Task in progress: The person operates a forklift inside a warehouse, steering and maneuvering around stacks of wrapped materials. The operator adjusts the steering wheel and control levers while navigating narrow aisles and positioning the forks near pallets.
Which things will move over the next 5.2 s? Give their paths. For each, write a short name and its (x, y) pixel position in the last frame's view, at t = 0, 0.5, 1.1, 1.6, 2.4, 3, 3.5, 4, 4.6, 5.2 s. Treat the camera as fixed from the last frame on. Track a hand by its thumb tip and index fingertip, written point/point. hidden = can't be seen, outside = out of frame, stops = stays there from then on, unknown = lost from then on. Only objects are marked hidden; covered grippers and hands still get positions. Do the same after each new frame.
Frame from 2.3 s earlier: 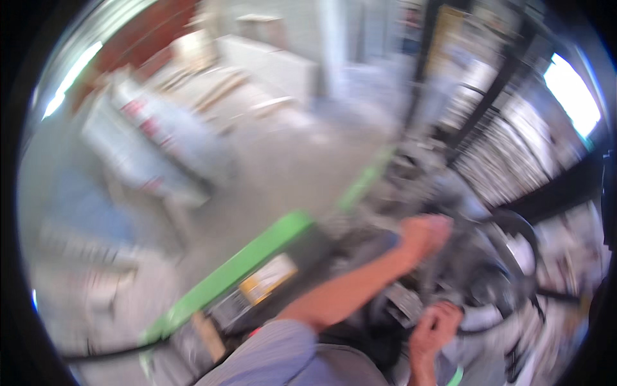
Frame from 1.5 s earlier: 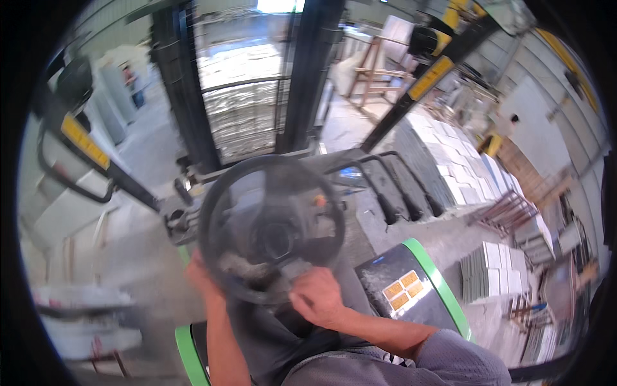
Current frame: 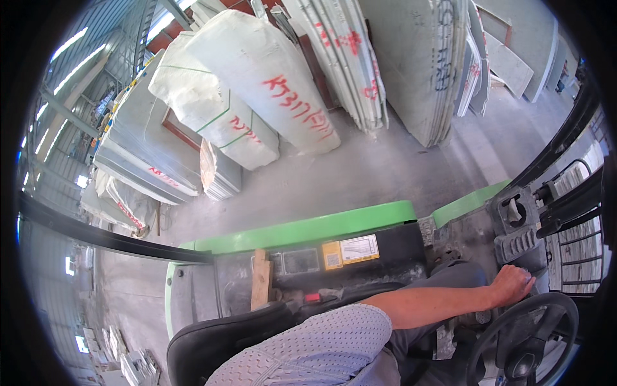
black steering wheel: (523, 349) (299, 371) (177, 348) (124, 326) (97, 304) (92, 295) (84, 292) (78, 290) (74, 286) (70, 287)
green and black forklift: (453, 299) (283, 299) (195, 301) (145, 299) (107, 286) (100, 282) (86, 284) (86, 279) (83, 277) (75, 287)
left hand: (531, 280)/(522, 284) (357, 312)/(352, 312) (212, 321)/(215, 321) (146, 312)/(149, 312) (104, 289)/(107, 290) (96, 283)/(99, 284) (87, 278)/(89, 279) (82, 280)/(84, 281) (78, 277)/(80, 278) (76, 278)/(78, 279)
right hand: outside (280, 349)/(288, 354) (174, 331)/(185, 336) (128, 314)/(131, 317) (96, 307)/(99, 310) (92, 299)/(93, 300) (85, 293)/(85, 293) (79, 292)/(80, 294) (77, 288)/(77, 288) (72, 279)/(71, 279)

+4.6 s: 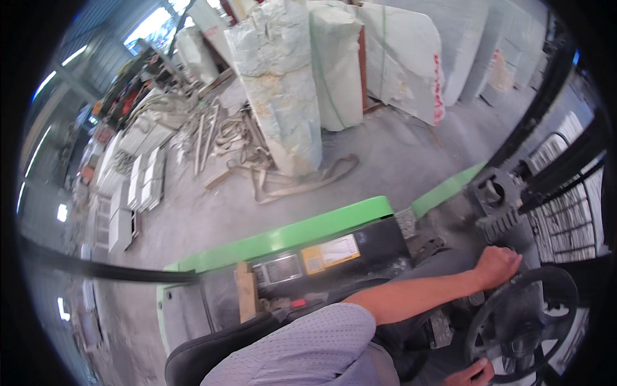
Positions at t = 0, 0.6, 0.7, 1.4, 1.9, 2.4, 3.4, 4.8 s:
black steering wheel: (522, 326) outside outside outside (143, 378) (118, 363) (96, 342) (83, 327)
green and black forklift: (443, 288) outside outside (152, 355) (131, 340) (108, 333) (85, 329) (77, 311)
left hand: (518, 258)/(510, 262) (360, 356)/(361, 353) (315, 371)/(319, 369) (160, 371)/(164, 369) (132, 350)/(136, 350) (108, 339)/(110, 339) (85, 323)/(87, 324) (76, 312)/(76, 312)
right hand: (478, 353)/(478, 352) outside outside (139, 374)/(141, 375) (120, 353)/(122, 354) (102, 346)/(104, 348) (81, 342)/(82, 342) (71, 324)/(72, 326)

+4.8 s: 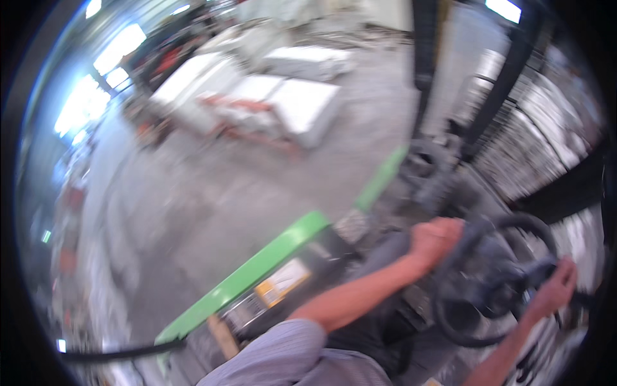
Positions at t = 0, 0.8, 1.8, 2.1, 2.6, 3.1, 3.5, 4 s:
black steering wheel: (496, 281) (466, 298) (276, 209) (239, 179) (236, 144) (236, 144) (236, 144) (252, 173)
black hydraulic lift lever: (553, 88) (553, 88) (553, 88) (553, 88) (496, 98) (188, 216) (148, 156) hidden
green and black forklift: (424, 265) (420, 289) (218, 170) (200, 152) (209, 125) (218, 119) (221, 110) (228, 147)
left hand: (456, 225)/(452, 230) (420, 236)/(414, 242) (265, 148)/(265, 154) (226, 133)/(231, 134) (219, 94)/(219, 103) (227, 87)/(230, 98) (211, 121)/(213, 116) (196, 138)/(198, 130)
right hand: (569, 257)/(568, 257) (449, 372)/(449, 373) (199, 152)/(194, 152) (182, 118)/(178, 115) (176, 134)/(174, 129) (183, 203)/(180, 204) (153, 159)/(139, 147) (220, 64)/(233, 61)

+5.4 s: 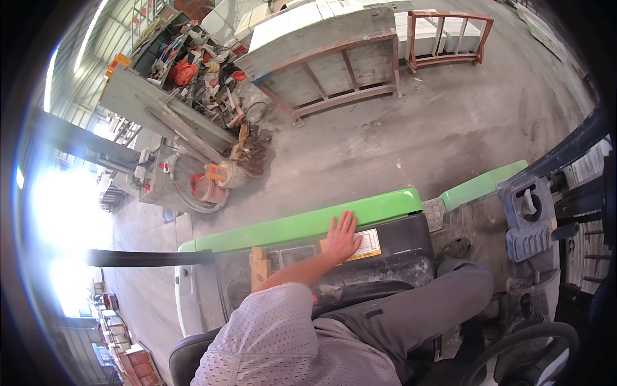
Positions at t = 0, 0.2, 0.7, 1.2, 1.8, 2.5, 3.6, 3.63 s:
black steering wheel: (523, 365) (524, 364) (538, 346) (542, 371) outside outside outside outside
green and black forklift: (468, 294) (474, 293) (495, 284) (503, 342) (465, 360) outside (235, 353) (233, 355)
left hand: (361, 237)/(353, 217) (362, 238)/(355, 217) (378, 235)/(370, 214) (406, 272)/(398, 251) (376, 290)/(369, 270) (275, 285)/(272, 268) (239, 299)/(236, 286) (239, 299)/(236, 286)
right hand: outside outside (504, 364)/(508, 365) outside outside unknown

